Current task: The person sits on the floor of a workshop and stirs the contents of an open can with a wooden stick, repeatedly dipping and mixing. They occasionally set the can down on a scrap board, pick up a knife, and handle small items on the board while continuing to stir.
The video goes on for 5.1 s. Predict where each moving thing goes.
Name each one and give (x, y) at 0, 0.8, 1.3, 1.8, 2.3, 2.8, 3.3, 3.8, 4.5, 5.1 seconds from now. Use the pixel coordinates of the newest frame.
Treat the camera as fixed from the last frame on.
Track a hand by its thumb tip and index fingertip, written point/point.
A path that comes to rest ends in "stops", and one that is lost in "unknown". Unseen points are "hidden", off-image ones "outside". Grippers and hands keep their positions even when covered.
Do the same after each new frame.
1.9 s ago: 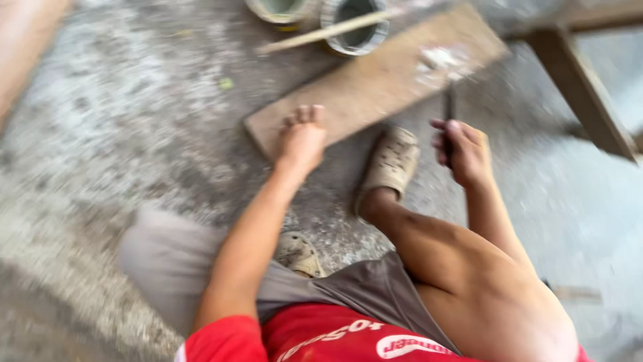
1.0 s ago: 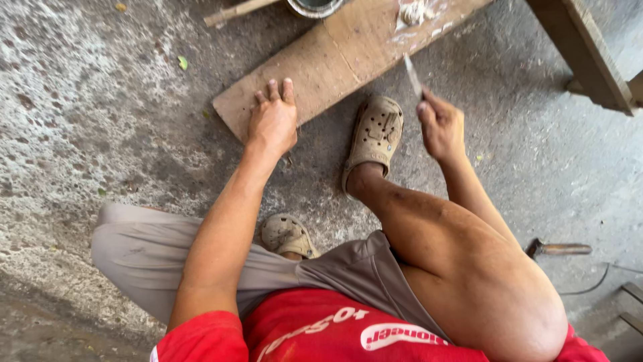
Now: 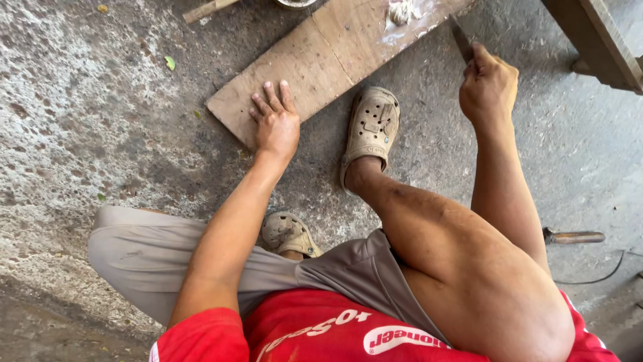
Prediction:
metal knife with dark handle: (463, 42) (416, 66) (431, 42) (439, 38) (426, 36) (409, 77) (419, 62) (447, 25) (425, 46) (437, 34)
scrap plywood board: (340, 48) (338, 48) (341, 47) (337, 49) (331, 54) (329, 58) (335, 50) stops
right hand: (474, 61)/(470, 45) (432, 81)/(427, 69) (452, 55)/(446, 44) (453, 51)/(447, 42) (455, 55)/(440, 36) (421, 88)/(416, 78) (436, 77)/(431, 67) (467, 47)/(468, 42) (444, 55)/(440, 41) (457, 51)/(447, 33)

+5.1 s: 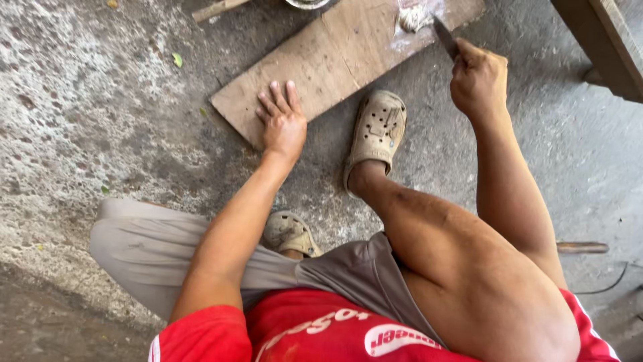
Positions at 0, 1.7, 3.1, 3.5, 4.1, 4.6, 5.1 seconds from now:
metal knife with dark handle: (446, 39) (407, 70) stops
wooden stirring stick: (220, 8) hidden hidden (319, 27) (298, 77) (293, 129) (287, 122)
open yellow and black can: (307, 3) (307, 3) hidden (274, 74) (267, 79) (284, 78) (280, 73)
left hand: (290, 111)/(287, 82) (304, 43)/(300, 51) unknown
right hand: (466, 57)/(456, 39) (408, 73)/(410, 57) unknown

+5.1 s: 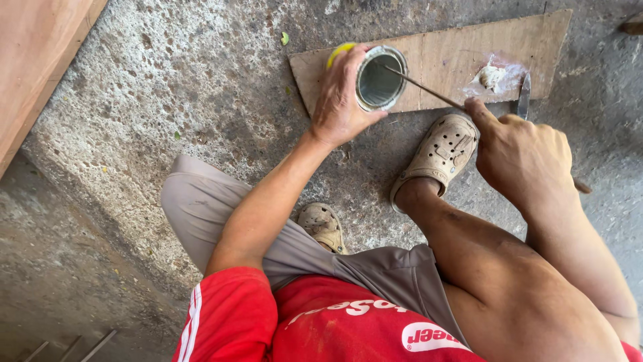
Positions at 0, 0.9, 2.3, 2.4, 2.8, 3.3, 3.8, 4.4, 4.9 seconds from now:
wooden stirring stick: (457, 106) (419, 93) (414, 88) (414, 88) (436, 95) (486, 71) (497, 90) (523, 80) (482, 70)
open yellow and black can: (374, 75) (367, 74) (367, 74) (366, 73) (360, 70) (353, 66) (354, 67) (357, 65) (339, 63)
left hand: (391, 114)/(364, 49) (378, 114)/(362, 48) (377, 114)/(361, 45) (375, 114)/(358, 45) (370, 109)/(343, 39) (366, 105)/(328, 36) (368, 105)/(330, 36) (367, 105)/(331, 37) (369, 92)/(350, 47)
right hand: (491, 131)/(473, 100) (440, 103)/(435, 87) (430, 108)/(432, 78) (431, 105)/(430, 75) (466, 106)/(448, 83) (516, 93)/(507, 78) (518, 111)/(515, 103) (552, 102)/(544, 95) (502, 137)/(499, 128)

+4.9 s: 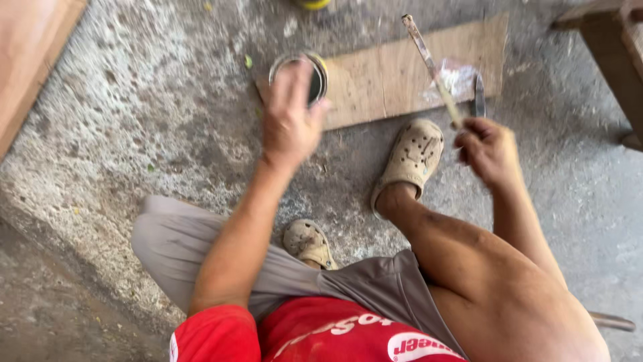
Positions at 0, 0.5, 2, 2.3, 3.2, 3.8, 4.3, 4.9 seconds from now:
metal knife with dark handle: (479, 97) (484, 102) (415, 90) (459, 66) (497, 116) stops
wooden stirring stick: (437, 76) (390, 114) (342, 129) (351, 129) (423, 73) (396, 94) (383, 104) (370, 85)
open yellow and black can: (301, 79) (301, 79) (301, 79) (301, 79) (301, 79) (340, 85) (335, 88) (349, 76)
left hand: (333, 107)/(308, 66) (365, 143)/(364, 154) (322, 157)/(317, 161) (328, 155)/(328, 158) (338, 106)/(323, 70) (346, 120)/(338, 56) (336, 131)/(344, 67) (351, 119)/(345, 45)
right hand: (464, 136)/(460, 129) (471, 121)/(487, 110) (434, 85)/(420, 82) (471, 79)/(467, 74) (451, 108)/(443, 101) (416, 101)/(423, 95) (408, 106)/(425, 123) (391, 112)/(382, 80)

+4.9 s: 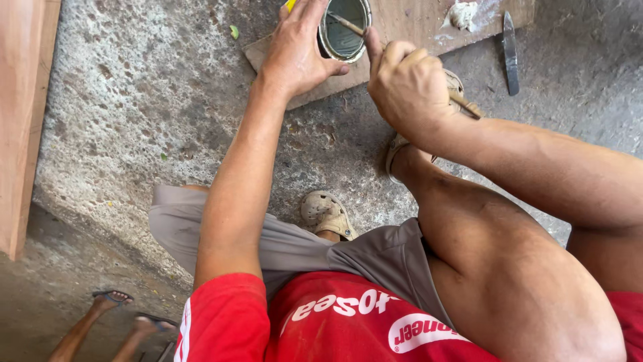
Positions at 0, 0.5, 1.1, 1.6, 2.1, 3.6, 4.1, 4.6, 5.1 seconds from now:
wooden stirring stick: (362, 32) (371, 34) (380, 48) (385, 51) (397, 54) (403, 76) (383, 67) (388, 90) (387, 75)
open yellow and black can: (340, 25) (345, 35) (336, 44) (326, 50) (322, 35) (343, 18) (339, 30) (342, 38) (338, 28)
left hand: (349, 76)/outside (348, 80)/outside (336, 92)/(345, 17) (339, 84)/(302, 15) (339, 75)/(284, 12) (362, 46)/outside (352, 69)/outside (347, 79)/(325, 2) (348, 74)/outside
right hand: (390, 61)/(374, 23) (400, 66)/(389, 26) (399, 68)/(403, 50) (414, 71)/(408, 59) (455, 78)/(447, 62) (404, 79)/(393, 61) (392, 82)/(382, 67) (377, 88)/(367, 70) (397, 89)/(380, 66)

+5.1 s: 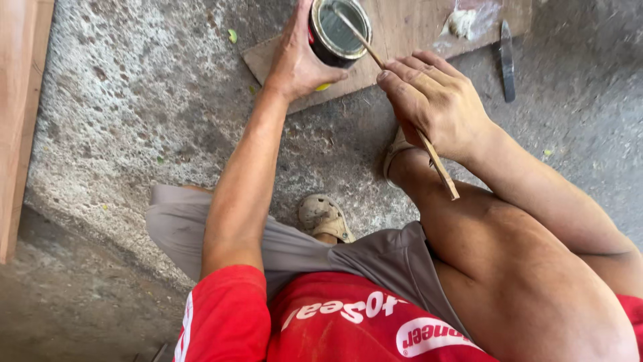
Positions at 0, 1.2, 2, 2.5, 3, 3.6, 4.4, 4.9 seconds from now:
wooden stirring stick: (390, 82) (402, 83) (390, 69) (397, 78) (387, 82) (379, 83) (401, 76) (403, 70)
open yellow and black can: (339, 32) (330, 38) (323, 38) (313, 44) (316, 40) (320, 35) (310, 40) (312, 39)
left hand: (348, 79)/outside (335, 81)/outside (333, 76)/(309, 4) (320, 82)/(302, 6) (323, 84)/(305, 1) (322, 86)/outside (322, 89)/(282, 1) (316, 86)/outside
right hand: (399, 97)/(383, 74) (402, 95)/(393, 78) (395, 72)/(383, 66) (393, 89)/(380, 75) (378, 81)/(366, 69) (364, 83)/(354, 70) (389, 90)/(382, 76) (401, 84)/(376, 67)

